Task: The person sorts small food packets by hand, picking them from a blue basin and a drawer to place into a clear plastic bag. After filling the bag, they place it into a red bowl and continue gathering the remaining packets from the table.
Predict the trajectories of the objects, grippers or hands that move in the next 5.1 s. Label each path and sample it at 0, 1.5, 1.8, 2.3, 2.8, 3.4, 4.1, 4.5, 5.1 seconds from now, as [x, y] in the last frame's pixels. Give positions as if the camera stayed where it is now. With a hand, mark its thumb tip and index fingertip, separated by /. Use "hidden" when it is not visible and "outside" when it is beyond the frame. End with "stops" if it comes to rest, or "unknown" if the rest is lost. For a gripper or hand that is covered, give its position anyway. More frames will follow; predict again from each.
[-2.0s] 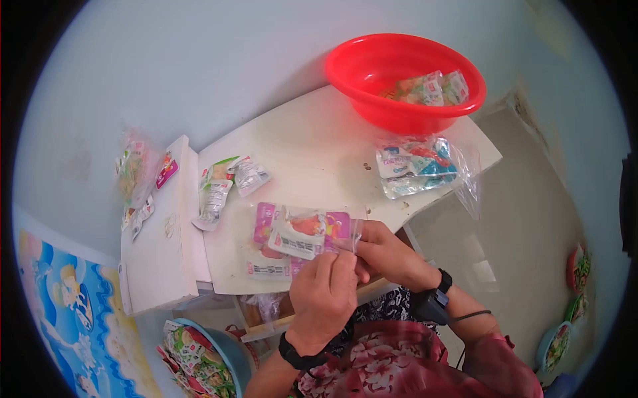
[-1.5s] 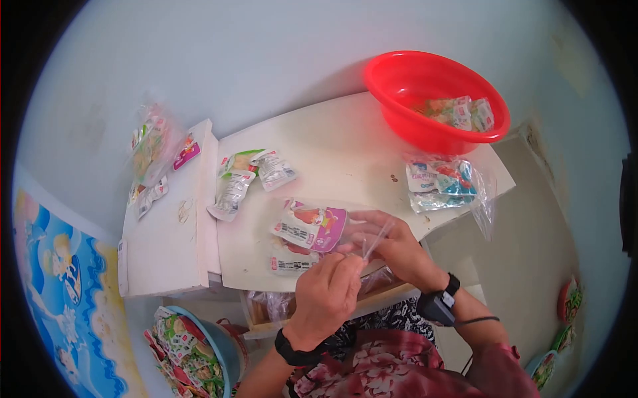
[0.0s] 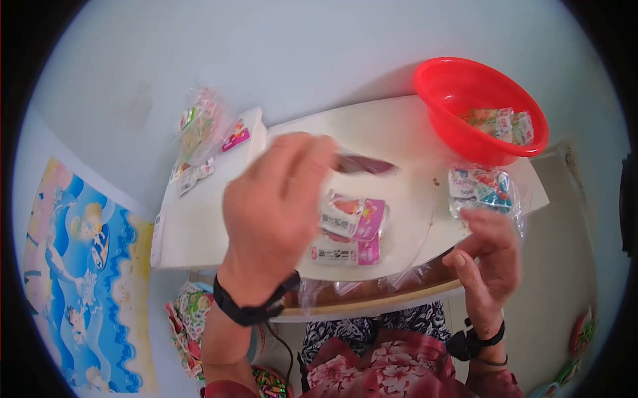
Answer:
clear zip bag with several purple packets: [364, 234] [371, 241] [369, 242] [373, 243] [364, 243] [360, 239] [325, 213] [313, 210] [367, 216]
purple and white snack packet: [349, 216] [349, 216] [349, 216] [349, 216] [349, 216] [349, 216] [317, 201] [320, 222] [327, 225]
purple and white snack packet: [357, 164] [388, 252] [362, 250] [373, 261] [354, 258] [358, 255] [340, 239] [359, 213] [386, 209]
left hand: [315, 174]/[326, 148] [408, 283]/[413, 275] [401, 286]/[407, 271] [322, 261]/[300, 232] [332, 264]/[310, 227] [363, 279]/[339, 236] [344, 278]/[299, 237] [333, 244]/[284, 192] [366, 237]/[357, 206]
right hand: [449, 256]/[470, 226] [411, 257]/[407, 246] [390, 251]/[384, 247] [391, 257]/[395, 255] [383, 251]/[381, 241] [411, 235]/[416, 224] [361, 191]/[333, 158] [335, 176]/[304, 148] [391, 224]/[396, 193]

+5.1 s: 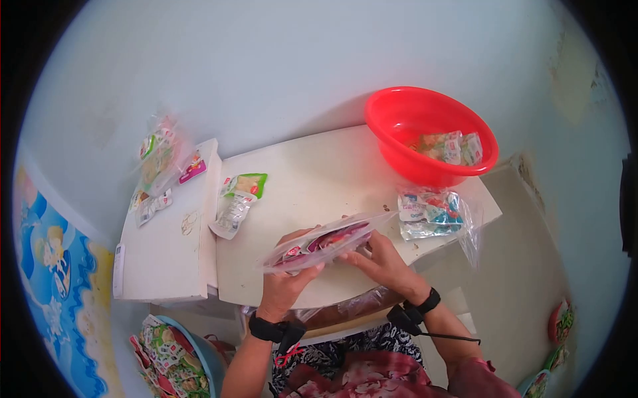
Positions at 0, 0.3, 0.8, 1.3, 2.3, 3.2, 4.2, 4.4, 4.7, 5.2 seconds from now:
clear zip bag with several purple packets: [321, 245] [315, 248] [303, 242] [330, 212] [308, 244] [292, 241] [294, 242] [296, 245] [299, 251] [307, 266]
purple and white snack packet: [283, 256] [286, 257] [291, 258] [304, 219] [291, 257] hidden hidden hidden hidden hidden
purple and white snack packet: [339, 238] [341, 245] [331, 253] [347, 246] [344, 264] [328, 257] [315, 267] [320, 273] [325, 274] [328, 271]
left hand: [321, 265]/[310, 236] [319, 270]/[316, 243] [312, 272]/[310, 250] [311, 246]/[307, 220] [314, 279]/[311, 247] [303, 274]/[299, 248] [276, 255]/[279, 246] [270, 258]/[274, 247] [266, 254]/[254, 219] [272, 276]/[278, 258]
right hand: [344, 252]/[348, 221] [351, 249]/[343, 230] [377, 222]/[352, 209] [371, 249]/[364, 235] [364, 246]/[370, 218] [335, 269]/[337, 242] [322, 247]/[327, 248] [327, 243]/[333, 241] [337, 241]/[335, 212] [341, 248]/[330, 255]

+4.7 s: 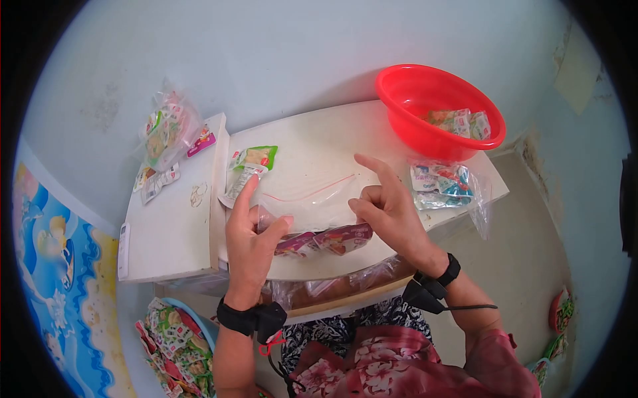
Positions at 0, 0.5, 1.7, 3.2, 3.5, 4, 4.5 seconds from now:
clear zip bag with several purple packets: [314, 219] [321, 235] [344, 165] [440, 114] [434, 115] stops
purple and white snack packet: [344, 239] [347, 236] [373, 175] hidden hidden hidden hidden
left hand: [283, 218]/[270, 183] [290, 242]/[295, 223] [298, 256]/[281, 217] [295, 260]/[292, 228] [292, 256]/[289, 229] [273, 304]/[272, 295] [284, 310]/[277, 313]
right hand: [357, 204]/[353, 176] [359, 212]/[347, 221] [377, 144]/[379, 147] [474, 103]/[474, 101] [414, 230]/[409, 223] [377, 298]/[373, 291] [368, 302]/[365, 295]

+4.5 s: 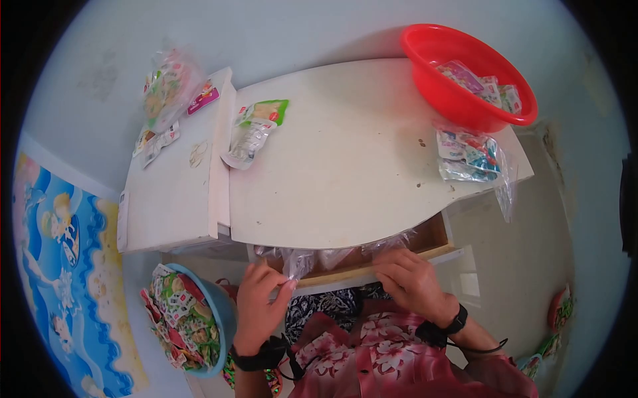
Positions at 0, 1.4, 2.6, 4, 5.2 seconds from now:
clear zip bag: [299, 262] [341, 211] [377, 205] [343, 193] [305, 194]
left hand: [289, 283]/[281, 287] [284, 213]/[293, 214] [296, 241]/[303, 221] [263, 192]/[258, 180] [266, 264]/[264, 250]
right hand: [381, 279]/[378, 271] [391, 182]/[381, 206] [395, 197]/[389, 196] [420, 177]/[422, 170] [386, 153]/[384, 137]

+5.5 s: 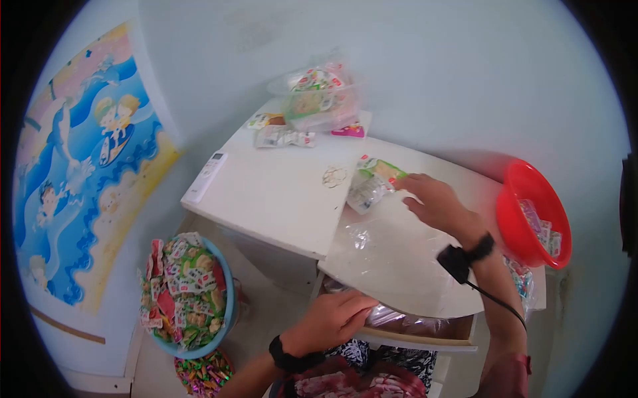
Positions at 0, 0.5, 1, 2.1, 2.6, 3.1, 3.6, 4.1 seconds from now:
clear zip bag: [389, 254] [389, 254] [389, 254] [389, 254] [395, 253] [411, 261] [409, 277] [395, 271]
purple and white snack packet with silver back: [369, 193] [362, 198] [449, 224] [469, 317] [480, 307] [479, 295] [469, 281] [444, 270]
left hand: [368, 311]/[376, 302] [363, 318]/[369, 309] [406, 286]/[392, 239] [467, 309]/[473, 281] [447, 286]/[439, 280] [444, 295]/[442, 294] [448, 297]/[444, 297] [459, 286]/[458, 288]
right hand: [413, 200]/[400, 188] [386, 195]/[374, 186] [468, 238]/[464, 209] [490, 321]/[482, 314] [499, 320]/[492, 314] [486, 314]/[484, 306] [470, 302]/[474, 305] [432, 315]/[437, 309]

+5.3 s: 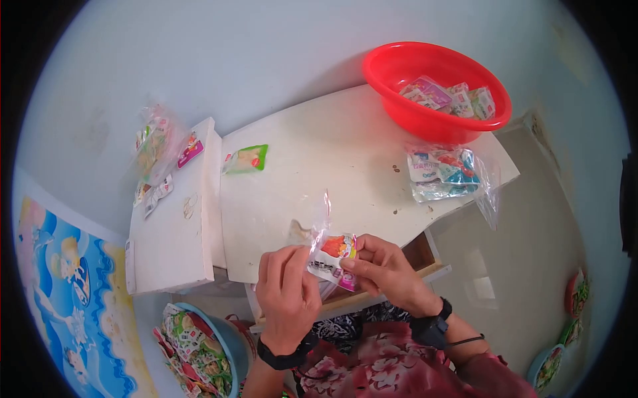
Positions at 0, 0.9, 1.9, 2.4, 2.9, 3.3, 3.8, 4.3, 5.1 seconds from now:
clear zip bag: [289, 234] [334, 233] [300, 227] [317, 212] [327, 212] [323, 213] [315, 220] [325, 211] [332, 208]
purple and white snack packet with silver back: [327, 255] [345, 243] [307, 217] stops
left hand: [306, 273]/[311, 251] [351, 263]/[341, 242] [223, 331]/[224, 328] [224, 326]/[226, 323] [195, 339]/[188, 338] [195, 321]/[193, 322] [198, 324]/[194, 321] [209, 359]/[204, 355] [202, 380]/[203, 383]
right hand: [344, 262]/[343, 259] [342, 244]/[340, 232] [374, 250]/[358, 247] [376, 235]/[369, 227] [388, 220]/[381, 213] [386, 227]/[380, 218] [381, 228]/[377, 224] [398, 213]/[387, 205] [402, 208]/[391, 201]

